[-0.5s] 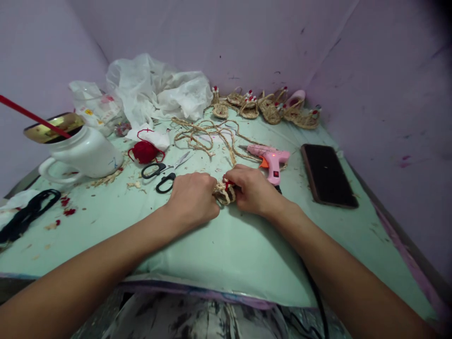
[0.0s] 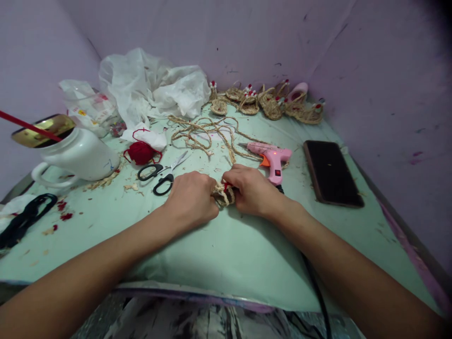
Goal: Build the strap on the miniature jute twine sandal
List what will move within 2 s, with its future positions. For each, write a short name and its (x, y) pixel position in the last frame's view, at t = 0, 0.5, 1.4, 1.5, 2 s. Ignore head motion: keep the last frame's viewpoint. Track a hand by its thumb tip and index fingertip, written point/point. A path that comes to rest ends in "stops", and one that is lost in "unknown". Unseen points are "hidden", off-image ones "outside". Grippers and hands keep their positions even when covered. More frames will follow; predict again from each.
right hand: (235, 194)/(232, 197) (235, 194)/(231, 197) (225, 184)/(221, 180) (225, 184)/(221, 181) (228, 183)/(226, 187)

